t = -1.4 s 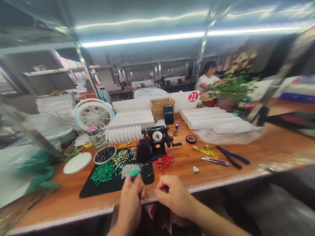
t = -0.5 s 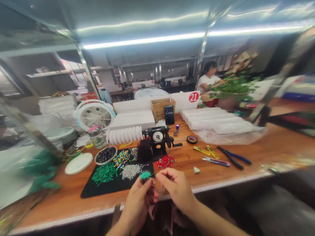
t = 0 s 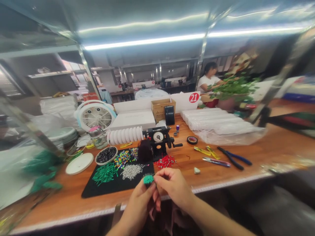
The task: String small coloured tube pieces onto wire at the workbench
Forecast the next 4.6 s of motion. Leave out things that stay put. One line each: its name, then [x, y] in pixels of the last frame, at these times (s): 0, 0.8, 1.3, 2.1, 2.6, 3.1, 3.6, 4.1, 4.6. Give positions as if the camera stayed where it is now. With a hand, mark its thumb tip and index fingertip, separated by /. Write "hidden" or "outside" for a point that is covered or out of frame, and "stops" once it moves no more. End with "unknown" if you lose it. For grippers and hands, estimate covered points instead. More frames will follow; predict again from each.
bunch of green tube pieces on wire: [148, 180] [144, 174] [146, 178] [146, 175] [146, 175] [146, 174] [148, 175] [147, 179] [134, 177]
left hand: [158, 181]/[156, 190] [153, 175]/[149, 184] [153, 180]/[146, 194] [151, 176]/[145, 187] [150, 175]/[145, 187] [152, 176]/[146, 187] [158, 177]/[152, 183] [159, 178]/[156, 186] [143, 175]/[143, 175]
right hand: [154, 175]/[155, 182] [158, 175]/[160, 181] [157, 169]/[156, 174] [157, 163]/[157, 167] [158, 163]/[156, 168] [159, 174]/[155, 174] [155, 180]/[153, 177] [158, 184]/[158, 178] [181, 173]/[184, 180]

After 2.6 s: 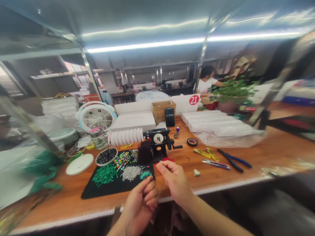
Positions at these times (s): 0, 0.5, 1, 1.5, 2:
bunch of green tube pieces on wire: [146, 176] [146, 175] [148, 176] [147, 180] [134, 178]
left hand: [151, 177]/[145, 188] [152, 177]/[146, 188] [158, 178]/[152, 185] [159, 179]/[156, 188] [143, 176]/[143, 176]
right hand: [158, 164]/[157, 169] [159, 176]/[155, 176] [155, 182]/[153, 178] [158, 185]/[158, 179] [181, 174]/[184, 182]

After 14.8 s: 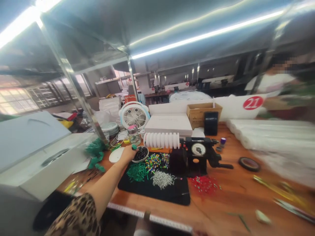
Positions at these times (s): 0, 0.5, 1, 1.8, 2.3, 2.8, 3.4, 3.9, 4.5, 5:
bunch of green tube pieces on wire: [134, 147] [140, 149] [141, 159] [173, 181] [172, 181] [170, 181] [175, 185] [175, 183] [182, 184] [185, 189]
left hand: [139, 149]/[136, 151] [142, 150]/[140, 151] [154, 160]/[150, 162] [182, 180]/[184, 181] [181, 179]/[184, 182] [181, 181]/[183, 181] [191, 184]/[188, 196] [192, 186]/[190, 195] [196, 190]/[193, 202] [198, 195]/[194, 208]

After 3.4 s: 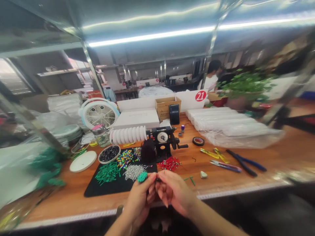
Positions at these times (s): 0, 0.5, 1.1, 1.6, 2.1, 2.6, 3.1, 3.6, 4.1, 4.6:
bunch of green tube pieces on wire: [142, 178] [143, 176] [149, 175] [150, 179] [147, 171] [147, 168] [148, 172] [154, 175] [97, 172] hidden
left hand: [156, 173]/[154, 183] [157, 174]/[156, 182] [159, 176]/[158, 187] [161, 179]/[159, 191] [156, 173]/[153, 183] [156, 169]/[152, 175] [152, 173]/[151, 179] [160, 178]/[159, 184] [103, 170]/[107, 175] unknown
right hand: [159, 173]/[158, 182] [159, 180]/[161, 186] [161, 175]/[161, 181] [156, 176]/[156, 184] [159, 177]/[159, 182] [155, 182]/[159, 183] [155, 175]/[158, 179] [162, 182]/[164, 191] [177, 186]/[181, 192] [173, 181]/[174, 188]

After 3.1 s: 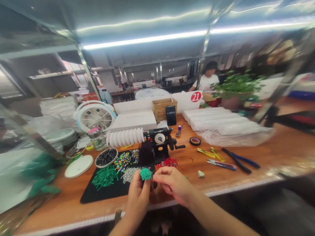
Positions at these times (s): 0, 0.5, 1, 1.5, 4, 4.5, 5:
bunch of green tube pieces on wire: [146, 174] [153, 177] [97, 175] hidden hidden hidden [79, 185]
left hand: [151, 175]/[150, 181] [159, 180]/[158, 186] [100, 174]/[104, 179] unknown
right hand: [153, 177]/[156, 181] [161, 184]/[162, 193] [175, 187]/[180, 193] [171, 182]/[173, 189] [170, 221]/[163, 220] unknown

